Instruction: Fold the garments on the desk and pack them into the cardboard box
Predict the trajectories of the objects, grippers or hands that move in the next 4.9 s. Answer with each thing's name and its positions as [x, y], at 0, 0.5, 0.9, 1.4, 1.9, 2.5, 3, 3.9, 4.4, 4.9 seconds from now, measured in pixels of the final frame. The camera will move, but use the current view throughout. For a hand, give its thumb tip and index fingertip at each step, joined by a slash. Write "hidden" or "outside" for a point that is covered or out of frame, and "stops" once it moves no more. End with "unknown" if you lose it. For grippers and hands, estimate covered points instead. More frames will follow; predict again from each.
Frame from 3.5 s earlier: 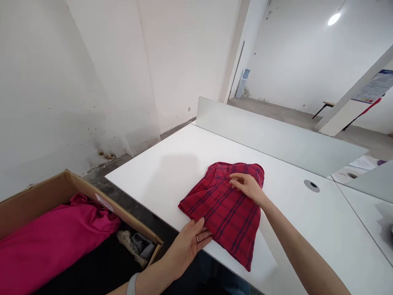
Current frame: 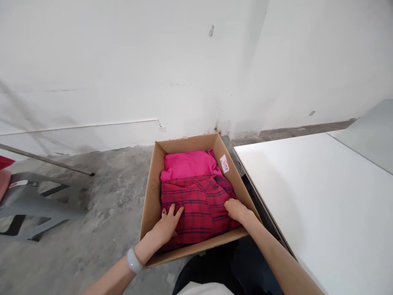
red plaid garment: [198, 209] [201, 199] hidden hidden hidden hidden hidden hidden hidden hidden
left hand: [169, 235]/[183, 206] [230, 213]/[240, 201] outside outside unknown
right hand: [231, 210]/[228, 210] [291, 226]/[289, 233] unknown

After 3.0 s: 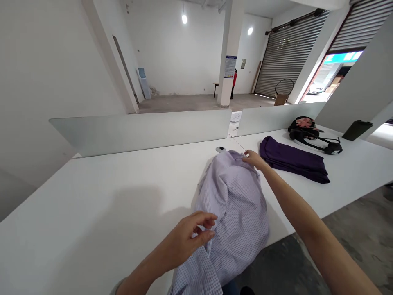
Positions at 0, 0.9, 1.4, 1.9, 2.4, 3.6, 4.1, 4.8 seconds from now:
lavender striped button-up shirt: [225, 229] hidden hidden hidden hidden hidden [208, 264] [184, 222]
left hand: [215, 230]/[219, 216] [161, 231]/[173, 191] unknown

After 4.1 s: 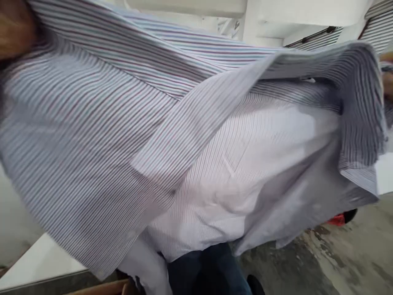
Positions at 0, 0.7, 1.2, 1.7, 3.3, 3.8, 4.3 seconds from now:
lavender striped button-up shirt: [346, 238] [236, 218] [216, 196] [220, 200] [228, 217] [236, 214] [232, 213]

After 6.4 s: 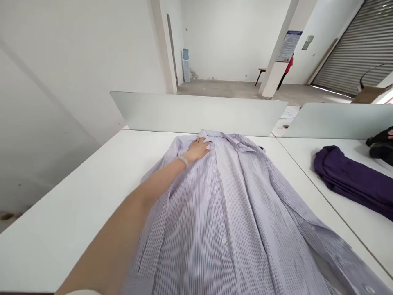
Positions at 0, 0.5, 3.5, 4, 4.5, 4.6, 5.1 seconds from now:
lavender striped button-up shirt: [220, 201] [223, 208] [215, 193] [215, 195] [217, 207] [219, 209] [219, 228]
left hand: [209, 150]/[210, 145] [218, 166]/[220, 162] [216, 138]/[216, 139] [215, 140]/[213, 138] [214, 164]/[216, 157] [213, 188]/[216, 181] outside

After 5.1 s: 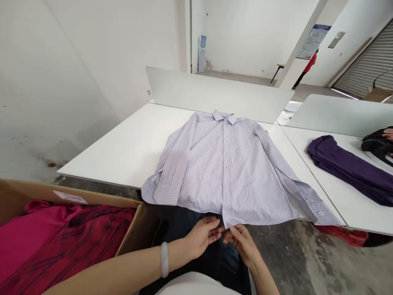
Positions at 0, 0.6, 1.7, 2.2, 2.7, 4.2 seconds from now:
lavender striped button-up shirt: [224, 166] [224, 168] [223, 167] [221, 166] [221, 154] [204, 157]
right hand: [229, 226]/[226, 231] [225, 229]/[227, 233] [227, 121]/[224, 118] [223, 118]/[223, 115] [268, 148]/[266, 143] [235, 142]/[232, 138]

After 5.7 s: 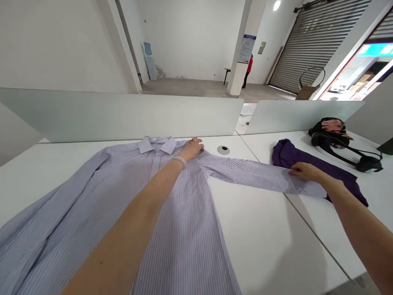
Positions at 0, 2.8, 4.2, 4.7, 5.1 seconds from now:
lavender striped button-up shirt: [147, 209] [148, 228] [137, 227] [143, 222] [148, 221]
left hand: [199, 149]/[202, 151] [143, 200]/[147, 196] [129, 163]/[134, 158] [113, 149]/[113, 151] [124, 170]/[126, 161]
right hand: [290, 171]/[291, 171] [160, 153]/[155, 152] [180, 184]/[181, 191] [192, 182]/[189, 182] [210, 175]/[207, 177]

